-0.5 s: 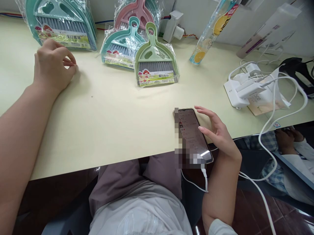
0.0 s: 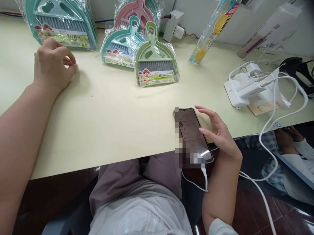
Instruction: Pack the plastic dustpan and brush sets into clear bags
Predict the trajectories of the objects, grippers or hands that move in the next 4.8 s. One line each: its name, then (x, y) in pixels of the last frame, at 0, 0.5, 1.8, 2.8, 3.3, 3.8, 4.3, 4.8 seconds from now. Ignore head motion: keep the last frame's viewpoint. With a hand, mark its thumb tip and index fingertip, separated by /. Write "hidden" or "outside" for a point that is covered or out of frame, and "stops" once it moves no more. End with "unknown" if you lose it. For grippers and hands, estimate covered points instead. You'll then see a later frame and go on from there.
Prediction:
right hand: (200, 127)/(197, 110) (208, 149)/(207, 127) (204, 114)/(192, 111) (201, 115)/(191, 111) (200, 116)/(191, 110) (202, 114)/(193, 111) stops

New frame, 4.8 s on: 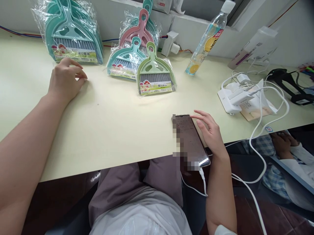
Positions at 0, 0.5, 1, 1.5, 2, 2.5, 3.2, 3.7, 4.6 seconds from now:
left hand: (86, 78)/(87, 78) (85, 79)/(86, 77) (86, 78)/(87, 77) (84, 78)/(87, 78) (90, 76)/(86, 68) (80, 75)/(87, 69) (83, 76)/(88, 70) stops
right hand: (198, 121)/(190, 117) (201, 130)/(196, 116) (193, 140)/(191, 118) (198, 132)/(194, 118) (195, 125)/(184, 119) (201, 122)/(190, 116) (199, 120)/(190, 118) (200, 128)/(196, 114) (195, 125)/(187, 117)

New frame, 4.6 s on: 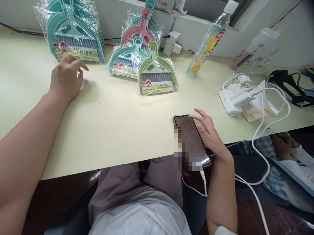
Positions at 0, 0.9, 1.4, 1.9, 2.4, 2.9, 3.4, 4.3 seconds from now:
left hand: (83, 74)/(89, 71) (84, 71)/(89, 71) (81, 73)/(90, 71) (81, 74)/(89, 73) (83, 74)/(91, 75) stops
right hand: (196, 125)/(188, 117) (198, 120)/(188, 118) (201, 121)/(187, 118) (211, 131)/(201, 128) (211, 134)/(198, 136) (209, 133)/(197, 129) (203, 124)/(191, 117) (205, 138)/(194, 135)

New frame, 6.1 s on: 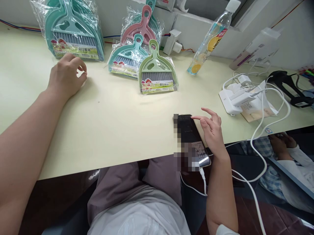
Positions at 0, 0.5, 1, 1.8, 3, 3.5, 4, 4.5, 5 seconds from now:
right hand: (202, 120)/(192, 119) (207, 124)/(199, 117) (206, 125)/(193, 118) (208, 121)/(204, 113) (209, 122)/(203, 115) (203, 121)/(194, 115) (201, 123)/(190, 117) (202, 124)/(190, 117) (202, 126)/(191, 116)

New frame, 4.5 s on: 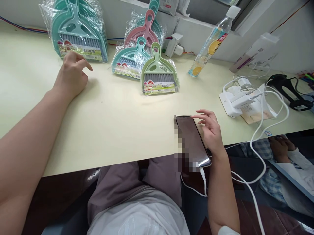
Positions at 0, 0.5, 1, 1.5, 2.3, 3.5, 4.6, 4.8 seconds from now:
right hand: (202, 125)/(191, 118) (203, 127)/(192, 117) (203, 129)/(189, 120) (200, 125)/(191, 121) (194, 125)/(184, 119) (209, 149)/(196, 152) (213, 147)/(199, 153) (217, 149)/(202, 157)

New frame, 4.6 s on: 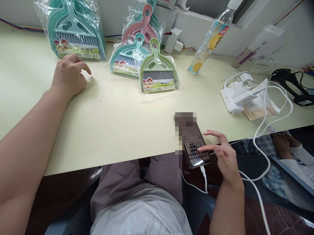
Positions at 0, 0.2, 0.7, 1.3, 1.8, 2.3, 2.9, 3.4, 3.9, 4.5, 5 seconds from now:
large teal dustpan and brush set in clear bag: (75, 31) (75, 31) (75, 31) (75, 31) (75, 37) (75, 41) (75, 44) (75, 47) (76, 46) (75, 42) (73, 36)
left hand: (84, 73)/(92, 74) (85, 73)/(92, 74) (90, 71)/(93, 74) (87, 73)/(92, 74) (85, 71)/(92, 74) (84, 70)/(92, 73) (87, 71)/(93, 72) (92, 73)/(93, 70) (93, 71)/(94, 60) (89, 61)/(91, 56) (90, 50)/(86, 45)
right hand: (214, 145)/(200, 151) (218, 146)/(202, 154) (215, 142)/(201, 148) (206, 141)/(195, 142) (204, 142)/(193, 142) (201, 145)/(191, 146) (198, 148)/(189, 146) (205, 140)/(195, 138) (200, 121)/(190, 119) (198, 123)/(188, 122) (211, 137)/(200, 140)

